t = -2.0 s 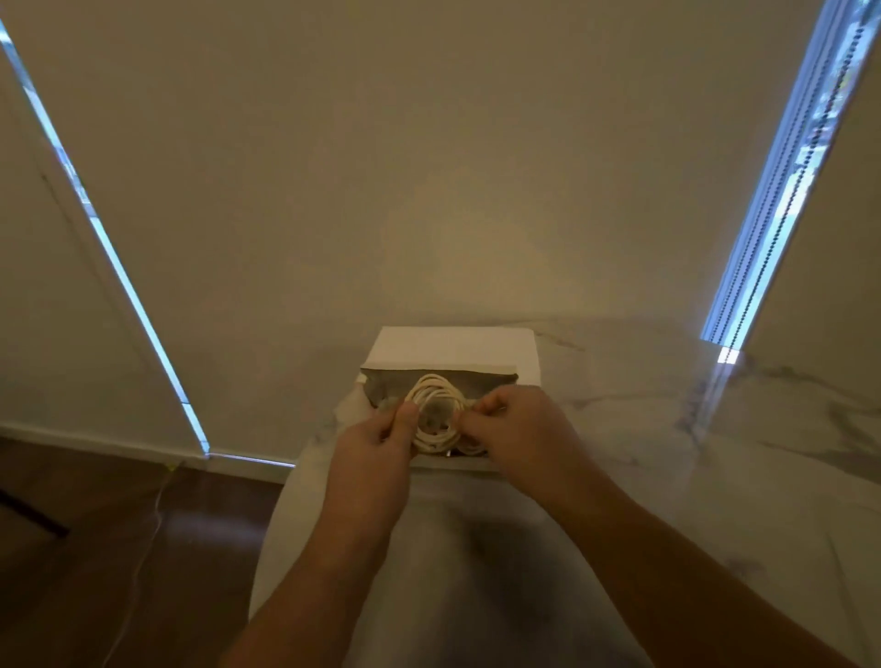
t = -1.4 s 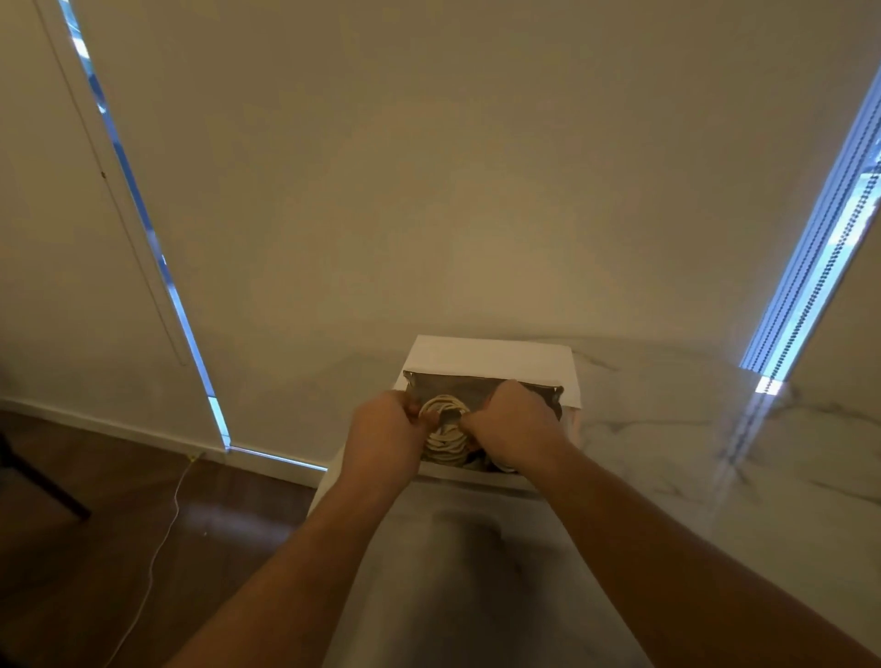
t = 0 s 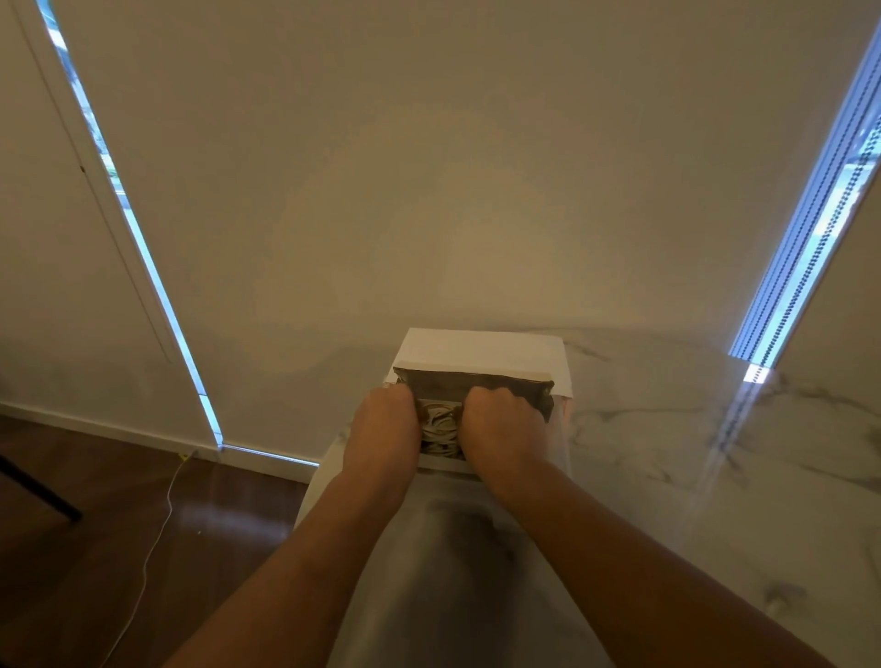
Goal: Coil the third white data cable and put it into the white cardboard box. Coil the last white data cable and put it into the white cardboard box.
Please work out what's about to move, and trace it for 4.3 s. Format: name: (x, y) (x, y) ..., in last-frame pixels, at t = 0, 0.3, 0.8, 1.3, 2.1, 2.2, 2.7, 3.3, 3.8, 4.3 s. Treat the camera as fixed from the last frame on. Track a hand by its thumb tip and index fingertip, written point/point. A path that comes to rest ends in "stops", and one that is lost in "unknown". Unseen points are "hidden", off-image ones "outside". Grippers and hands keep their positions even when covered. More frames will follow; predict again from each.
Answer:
white data cable: hidden hidden hidden outside outside outside outside outside outside (801, 495)
left hand: (408, 410)/(411, 408) (409, 411)/(410, 410) (439, 397)/(434, 405) (608, 511)/(613, 489) (764, 639)/(757, 632) (762, 634)/(756, 626) (760, 596)/(767, 578) (769, 659)/(787, 658) (754, 555)/(771, 574) (754, 509)/(780, 526)
right hand: (463, 418)/(469, 415) (463, 414)/(470, 415) (464, 423)/(471, 418) (634, 496)/(653, 526) outside outside (847, 591)/(838, 607) (818, 634)/(832, 650) (810, 599)/(814, 589) (810, 477)/(809, 472)

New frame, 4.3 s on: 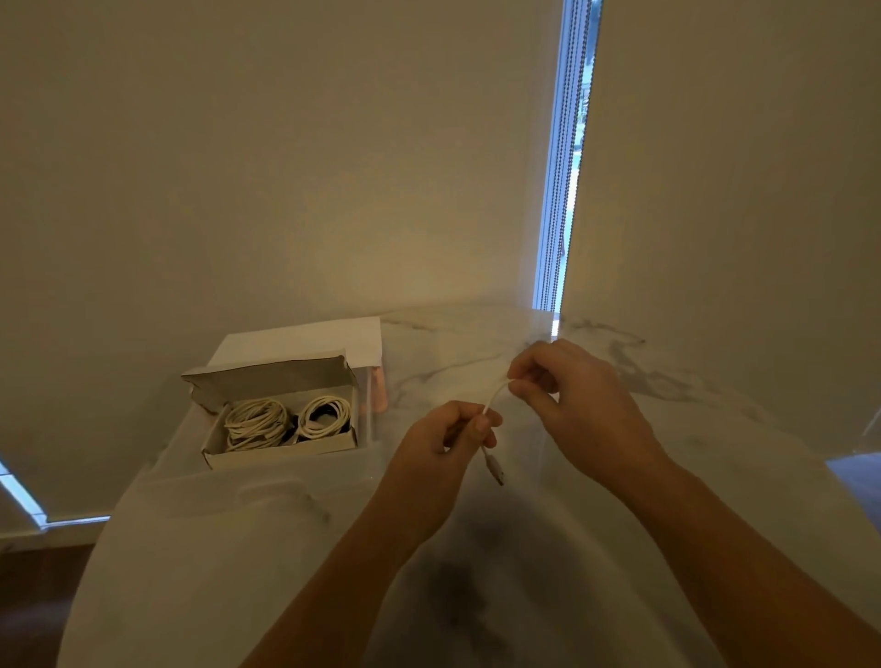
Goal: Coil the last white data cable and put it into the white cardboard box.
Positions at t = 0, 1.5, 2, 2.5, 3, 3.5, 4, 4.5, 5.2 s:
white data cable: (497, 394) (417, 422) (467, 412) (482, 404) (444, 398) (398, 403) (467, 430) (478, 427) (437, 399)
left hand: (482, 416)/(499, 423) (397, 385)/(401, 355) (457, 406)/(478, 389) (456, 413)/(499, 418) (430, 391)/(454, 376) (388, 386)/(403, 372) (454, 424)/(486, 430) (472, 436)/(494, 433) (417, 394)/(440, 398)
right hand: (514, 381)/(513, 378) (431, 481)/(430, 473) (485, 417)/(480, 415) (516, 387)/(504, 380) (484, 423)/(473, 404) (430, 479)/(425, 477) (491, 414)/(487, 421) (500, 411)/(500, 417) (511, 434)/(504, 430)

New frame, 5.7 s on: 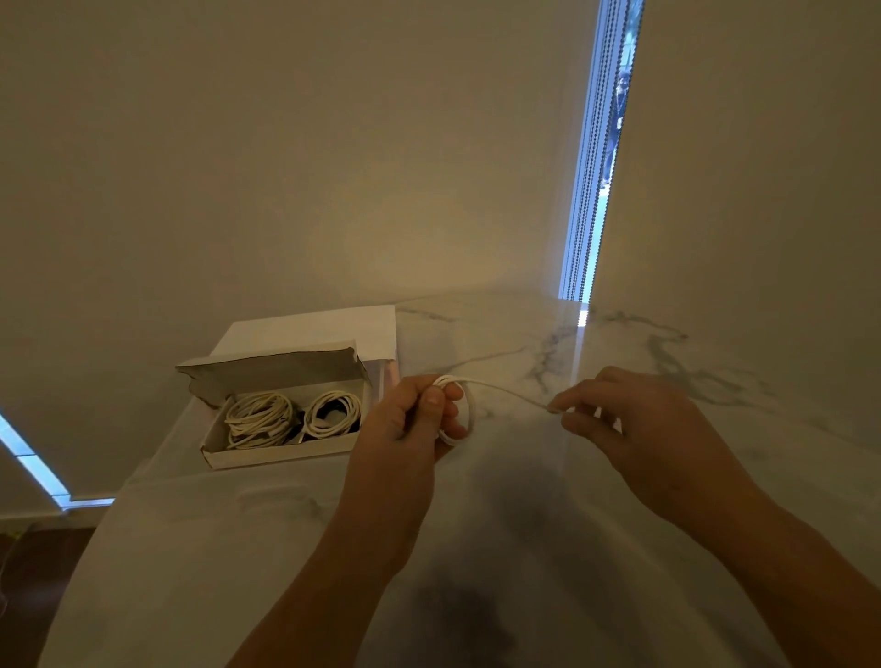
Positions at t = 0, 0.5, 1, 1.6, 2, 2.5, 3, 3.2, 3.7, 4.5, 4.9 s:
white data cable: (456, 405) (500, 419) (503, 425) (466, 408) (466, 412) (484, 416) (472, 400) (484, 404) (485, 412) (459, 408) (471, 405)
left hand: (433, 390)/(471, 391) (473, 409)/(509, 415) (481, 413)/(514, 409) (444, 394)/(470, 394) (445, 397)/(466, 395) (466, 407)/(482, 379) (455, 402)/(461, 376) (467, 407)/(475, 382) (463, 410)/(473, 391) (435, 401)/(442, 381) (443, 402)/(459, 380)
right hand: (568, 419)/(551, 413) (540, 408)/(532, 402) (526, 416)/(507, 424) (517, 430)/(509, 418) (590, 367)/(582, 364) (622, 361)/(615, 360) (541, 419)/(547, 421) (538, 403)/(531, 410) (508, 430)/(493, 427) (505, 440)/(510, 436) (502, 439)/(492, 448)

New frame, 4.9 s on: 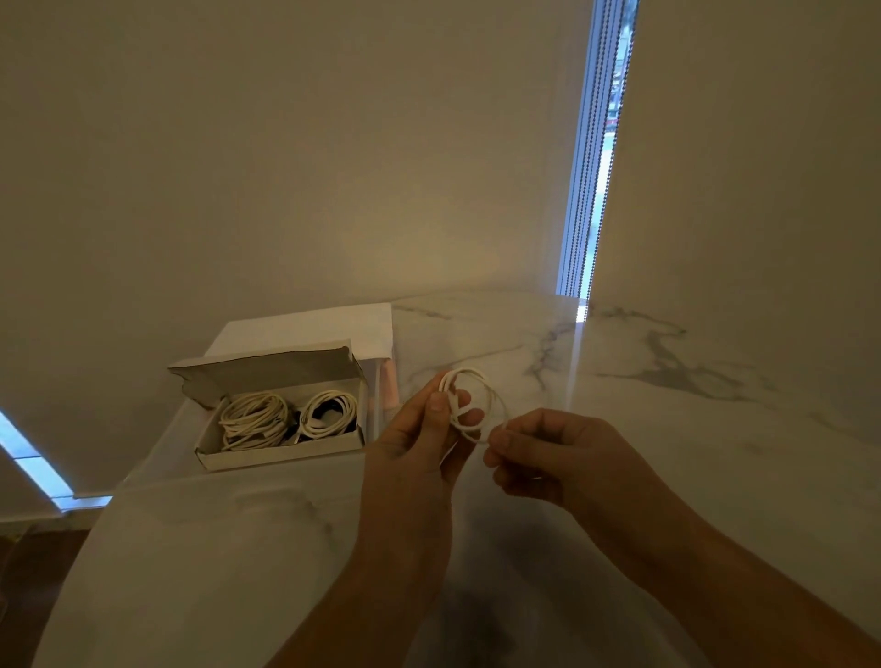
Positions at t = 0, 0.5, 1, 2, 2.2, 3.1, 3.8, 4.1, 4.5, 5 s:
white data cable: (468, 404) (479, 426) (497, 439) (492, 435) (469, 430) (294, 403) (309, 406) (307, 410) (304, 406) (289, 408)
left hand: (439, 401)/(455, 378) (459, 410)/(465, 386) (477, 410)/(476, 382) (472, 412)/(487, 393) (452, 406)/(461, 383) (285, 393)/(288, 392) (284, 397)/(291, 390) unknown
right hand: (499, 438)/(489, 447) (498, 429)/(509, 402) (511, 425)/(497, 400) (524, 407)/(525, 398) (503, 409)/(507, 405) (310, 392)/(313, 376) (331, 379)/(338, 379) (332, 392)/(332, 392) (326, 401)/(327, 402) (323, 399)/(324, 399)

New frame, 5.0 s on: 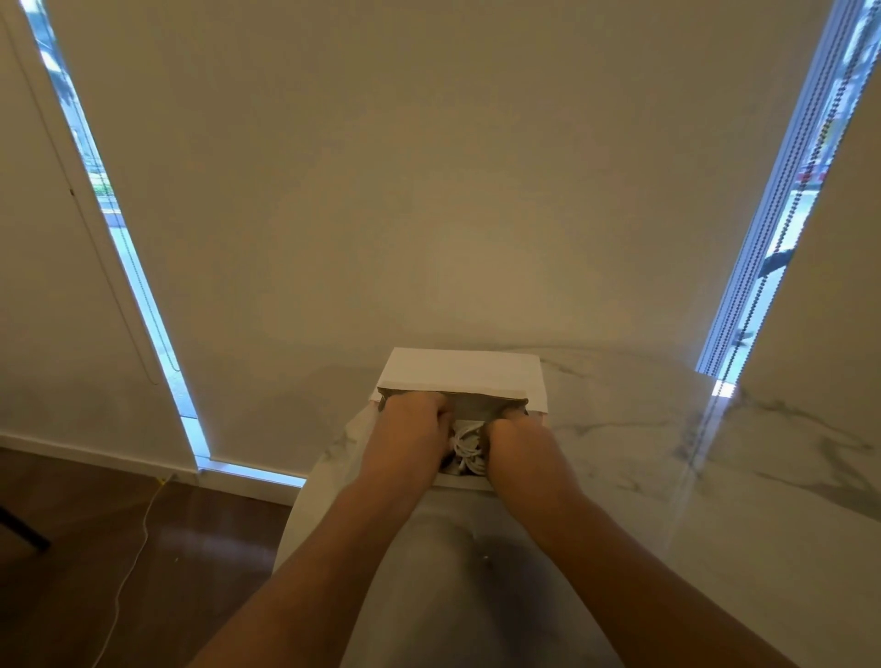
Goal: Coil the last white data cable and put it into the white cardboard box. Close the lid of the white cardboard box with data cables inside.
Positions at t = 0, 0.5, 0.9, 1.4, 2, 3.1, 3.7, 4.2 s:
white cardboard box: (456, 439) (456, 439) (450, 440) (451, 442) (449, 453) stops
left hand: (445, 411)/(451, 423) (371, 405)/(375, 427) (371, 361)/(382, 409) (384, 371)/(393, 393) (412, 437)/(394, 434) (419, 479)/(401, 447) (411, 479)/(395, 445) (398, 465)/(393, 439)
right hand: (496, 443)/(492, 442) (529, 424)/(525, 451) (533, 375)/(532, 410) (515, 380)/(514, 394) (503, 455)/(503, 433) (491, 471)/(499, 447) (491, 484)/(504, 448) (494, 488)/(498, 444)

